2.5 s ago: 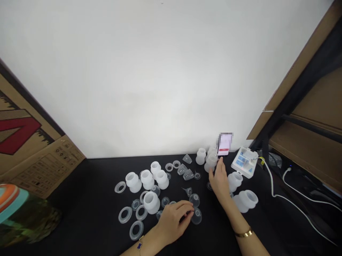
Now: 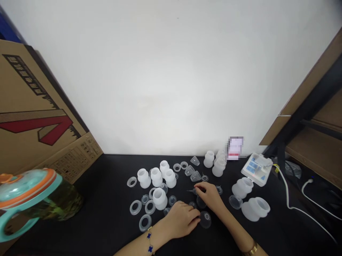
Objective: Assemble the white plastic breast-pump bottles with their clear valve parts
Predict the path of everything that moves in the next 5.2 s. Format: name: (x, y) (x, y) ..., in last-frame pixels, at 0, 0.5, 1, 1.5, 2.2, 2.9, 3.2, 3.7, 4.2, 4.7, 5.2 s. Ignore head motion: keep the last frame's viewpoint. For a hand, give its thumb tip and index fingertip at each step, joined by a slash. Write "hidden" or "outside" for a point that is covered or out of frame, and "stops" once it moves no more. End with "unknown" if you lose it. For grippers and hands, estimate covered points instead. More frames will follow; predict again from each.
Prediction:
clear pointed silicone valve tip: (194, 191) (197, 179) stops
left hand: (198, 219)/(198, 217) (198, 219)/(199, 216) (198, 219)/(198, 217) (198, 219)/(198, 217) (198, 219)/(198, 217) (197, 212)/(199, 212) (191, 201)/(193, 195) (184, 202)/(191, 192) (181, 201)/(192, 193) (190, 204)/(190, 203) (189, 203)/(192, 196)
right hand: (197, 187)/(193, 188) (200, 179)/(199, 175) (202, 178)/(201, 174) (202, 178)/(202, 174) (202, 178)/(203, 172) (202, 179)/(202, 174) stops

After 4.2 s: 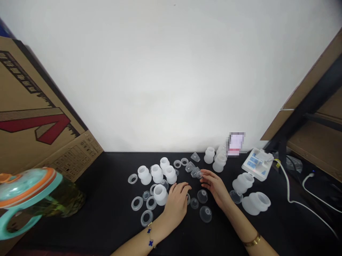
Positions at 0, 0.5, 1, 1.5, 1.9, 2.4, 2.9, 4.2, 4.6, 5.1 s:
translucent plastic collar ring: (187, 198) (189, 197) (190, 193) (190, 193) (192, 191) (190, 189) (189, 187) (190, 188) (190, 187) (189, 185)
left hand: (182, 197)/(192, 189) (191, 199)/(191, 199) (190, 199)/(192, 192) (188, 197)/(192, 197) (192, 197)/(193, 192) (190, 195)/(192, 183) (189, 192)/(190, 181) (191, 193)/(191, 182) (192, 192)/(190, 183) (190, 192)/(188, 185)
right hand: (202, 175)/(201, 171) (202, 175)/(201, 171) (202, 175)/(202, 172) (203, 175)/(201, 173) (202, 176)/(201, 172) (203, 175)/(201, 171) (203, 175)/(199, 170) (201, 181)/(199, 170) (200, 176)/(199, 169) (205, 168)/(199, 173)

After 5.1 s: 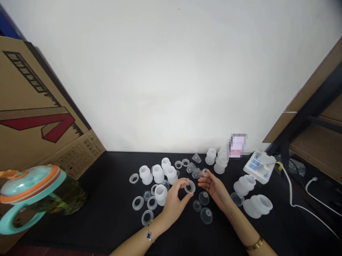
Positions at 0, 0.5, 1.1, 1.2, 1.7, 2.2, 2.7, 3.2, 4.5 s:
clear pointed silicone valve tip: (204, 173) (202, 174) (198, 175) (197, 176) (195, 179) (193, 183) (191, 186) stops
left hand: (191, 193)/(189, 185) (189, 192)/(188, 180) (190, 194)/(188, 181) (190, 193)/(189, 182) (189, 191)/(190, 180) (189, 192)/(192, 181) (190, 193)/(193, 181) (189, 193)/(192, 180) (189, 192)/(195, 193)
right hand: (206, 169)/(200, 174) (205, 172)/(201, 173) (200, 179)/(199, 171) (200, 180)/(198, 172) (196, 184)/(193, 176) (197, 181)/(190, 178) (193, 188)/(187, 179) (192, 190)/(188, 177) (194, 189)/(190, 179)

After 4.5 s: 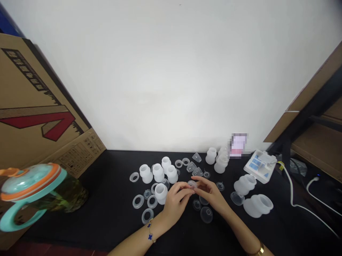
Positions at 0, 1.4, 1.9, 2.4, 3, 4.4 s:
left hand: (190, 191)/(195, 192) (191, 193)/(191, 183) stops

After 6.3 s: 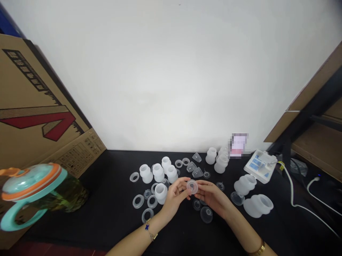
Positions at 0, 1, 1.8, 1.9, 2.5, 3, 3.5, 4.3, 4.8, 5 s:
right hand: (197, 185)/(194, 184) (197, 184)/(193, 185) (194, 188)/(192, 178) (194, 188)/(191, 178) (195, 188)/(194, 178) (194, 189)/(192, 180) (193, 190)/(193, 183) (195, 189)/(193, 184) (195, 192)/(193, 182) (195, 193)/(194, 181)

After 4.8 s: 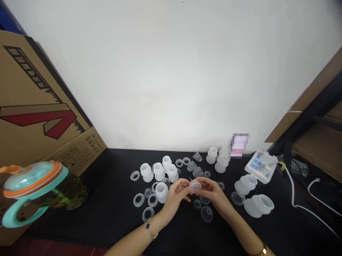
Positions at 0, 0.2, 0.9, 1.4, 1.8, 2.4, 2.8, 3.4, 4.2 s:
clear pointed silicone valve tip: (195, 186) (196, 185) (196, 184) (195, 183) (192, 181) (191, 183) (192, 185) (192, 187) (194, 196)
translucent plastic collar ring: (196, 187) (197, 187) (197, 187) (195, 187) (192, 185) (192, 189) (193, 191) (193, 193) (194, 202)
left hand: (191, 187)/(191, 186) (191, 186)/(191, 185) (194, 191)/(191, 187) (194, 191)/(193, 188) (191, 187)/(190, 184) (192, 189)/(193, 188) (192, 189)/(192, 188) (191, 192)/(191, 190) (193, 200)/(191, 196)
right hand: (196, 191)/(194, 182) (195, 192)/(194, 181) (195, 189)/(195, 182) (194, 189)/(192, 180) (194, 189)/(190, 185) (196, 191)/(192, 186) (197, 192)/(192, 186) (196, 194)/(191, 189) (194, 201)/(191, 196)

